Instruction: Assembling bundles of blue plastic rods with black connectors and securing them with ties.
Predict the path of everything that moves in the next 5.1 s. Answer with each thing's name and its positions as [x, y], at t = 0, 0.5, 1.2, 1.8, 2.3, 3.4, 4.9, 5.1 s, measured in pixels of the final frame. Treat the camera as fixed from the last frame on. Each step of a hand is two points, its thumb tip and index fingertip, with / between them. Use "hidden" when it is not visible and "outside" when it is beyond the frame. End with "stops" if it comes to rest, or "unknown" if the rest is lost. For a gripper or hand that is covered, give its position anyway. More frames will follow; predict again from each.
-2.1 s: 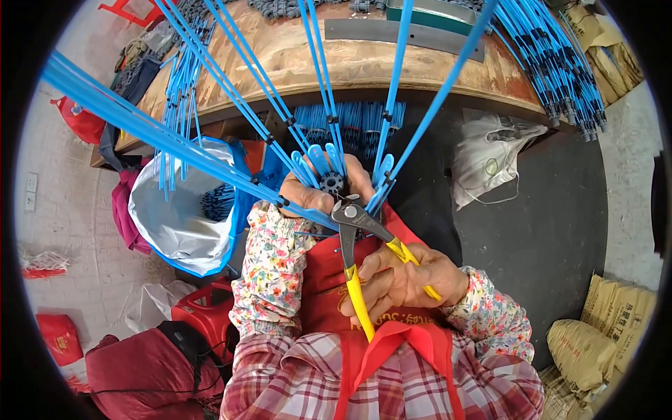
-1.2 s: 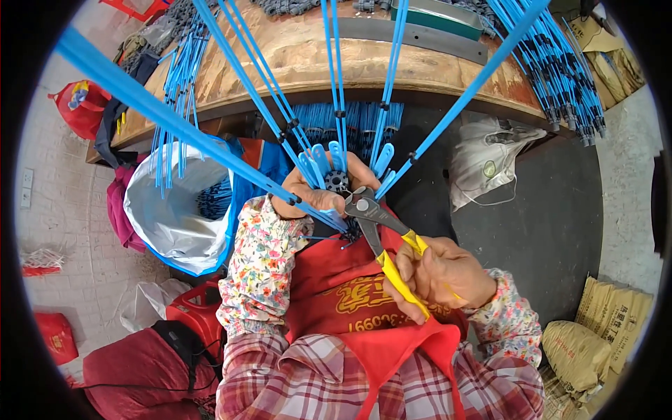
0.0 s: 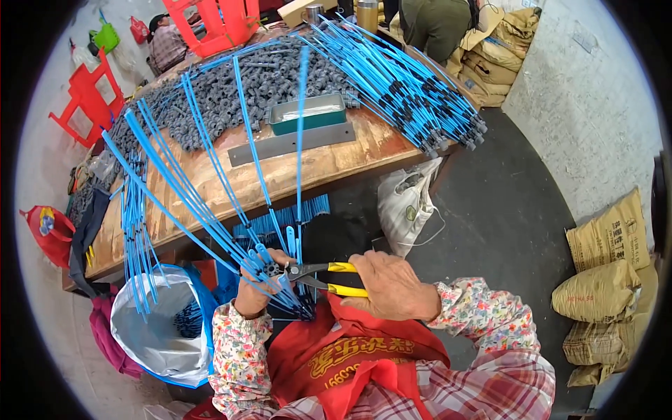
yellow-handled pliers: [331, 277] [327, 304] [319, 314] [320, 319] [326, 314] [309, 235] [286, 165] [286, 165]
blue rod assembly with hub: [252, 236] [240, 243] [249, 264] [256, 273] [265, 260] [214, 257] [423, 57] [425, 72]
left hand: [288, 280]/[288, 262] [277, 292]/[288, 271] [268, 296]/[287, 278] [276, 305]/[292, 284] [292, 291]/[299, 273] [245, 263]/[241, 250] [399, 105]/[379, 96] [426, 105]/[403, 100]
right hand: [352, 312]/[354, 287] [345, 318]/[343, 317] [343, 351]/[335, 325] [339, 320]/[341, 337] [342, 317]/[345, 332] [320, 266]/[330, 249] [427, 86]/[447, 73] [436, 96]/[450, 80]

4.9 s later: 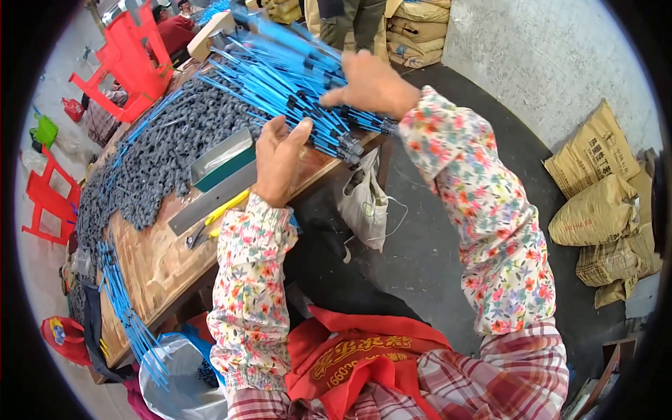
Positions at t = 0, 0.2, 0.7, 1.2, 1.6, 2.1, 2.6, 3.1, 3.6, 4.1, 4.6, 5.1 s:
blue rod assembly with hub: [313, 58] [322, 72] hidden hidden hidden hidden hidden hidden hidden hidden hidden hidden
white tie strap: [404, 213] [404, 213] [404, 213] [404, 213] [395, 213] [385, 223] [376, 186] [378, 268] [328, 252] [309, 269] [287, 256] [306, 89]
left hand: [301, 122]/[284, 116] [332, 109]/[312, 108] [330, 118]/[320, 114] [325, 136]/[312, 124] [314, 253]/[314, 246] [334, 275]/[340, 275] [312, 245]/[343, 243] [272, 266]/[297, 277] [250, 237]/[270, 238] [224, 264]/[255, 235] [249, 232]/[292, 219] [275, 126]/[290, 124]
right hand: [325, 88]/[346, 63] [341, 94]/[354, 69] [406, 103]/[406, 93] [420, 154]/[418, 150] [399, 208]/[404, 205] [395, 221]/[401, 225] [432, 235]/[428, 257] [390, 265]/[370, 281] [356, 290]/[312, 263] [358, 216]/[336, 234] [354, 271]/[322, 284] [321, 19]/[325, 27]

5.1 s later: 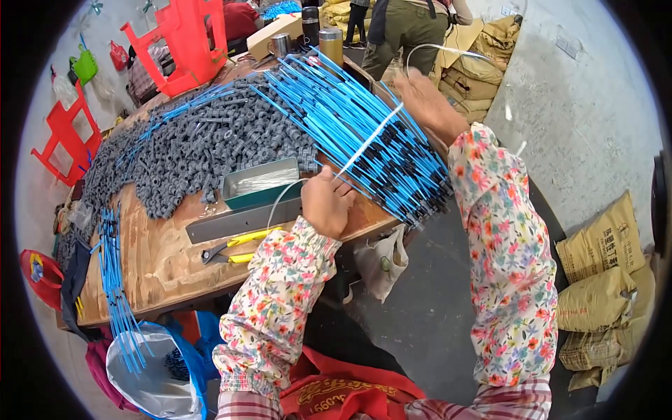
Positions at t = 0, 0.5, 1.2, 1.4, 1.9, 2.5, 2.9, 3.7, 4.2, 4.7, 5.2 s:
large bundle of blue rod assemblies: [362, 142] [354, 137] [373, 180] [368, 190] [389, 232] [388, 234] [391, 241] [376, 126] [210, 223] outside outside
white tie strap: [370, 140] [371, 155] [388, 203] [386, 206] [389, 305] [376, 311] [386, 313] [375, 155] [376, 137] [299, 380] [310, 419]
left hand: [325, 166]/[340, 167] [331, 154]/[347, 152] [338, 196]/[358, 188] [340, 193]/[361, 186] [359, 264]/[355, 238] [333, 260]/[356, 260] [351, 258]/[372, 263] [308, 79]/[337, 87] [252, 206]/[272, 174] [274, 371]/[294, 377] [278, 383]/[312, 376]
right hand: [406, 70]/[404, 76] [391, 116]/[402, 132] [424, 159]/[433, 160] [419, 169]/[412, 174] [428, 255]/[415, 244] [424, 270]/[406, 264] [416, 266]/[398, 265] [404, 98]/[402, 85] [305, 178]/[308, 153] outside/[282, 414] [303, 395]/[283, 391]

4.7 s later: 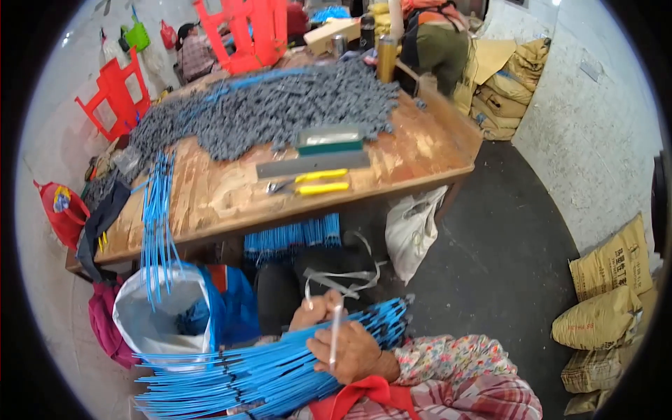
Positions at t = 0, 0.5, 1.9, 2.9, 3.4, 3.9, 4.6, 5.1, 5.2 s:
large bundle of blue rod assemblies: [273, 367] [262, 380] [295, 373] [277, 293] [305, 297] [306, 304] [306, 292] [304, 298] [304, 304]
white tie strap: [336, 310] [365, 331] [342, 347] [297, 289] [328, 293] [325, 318] [324, 296] [323, 298] [319, 305]
left hand: [310, 303]/[328, 312] [315, 308]/[347, 309] [333, 335]/[330, 337] [329, 310]/[327, 314] [308, 300]/[301, 299] [324, 289]/[317, 292] [341, 252]/[331, 259] [328, 260]/[323, 267] [323, 271]/[317, 276]
right hand: [318, 366]/[313, 341] [353, 296]/[325, 307] [360, 391]/[370, 387] [297, 247]/[298, 256] [302, 330]/[308, 325] [287, 371]/[298, 363] [332, 334]/[330, 341] [327, 319]/[326, 320] [328, 309]/[325, 310]

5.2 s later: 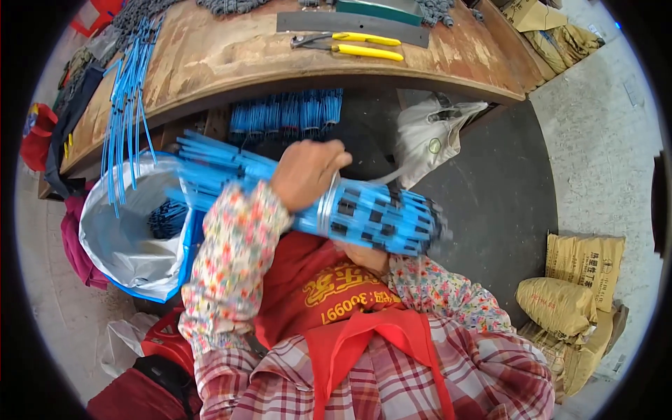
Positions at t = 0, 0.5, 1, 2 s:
large bundle of blue rod assemblies: [310, 202] [352, 209] [337, 205] [302, 195]
white tie strap: [329, 205] [372, 205] [374, 216] [377, 243]
left hand: [348, 159]/[335, 166] [377, 268]/[346, 244] [367, 261]/[355, 244] [387, 226]/[372, 216]
right hand: [335, 210]/[330, 210] [389, 201]/[389, 191] [392, 196]/[400, 193] [385, 170]/[395, 184]

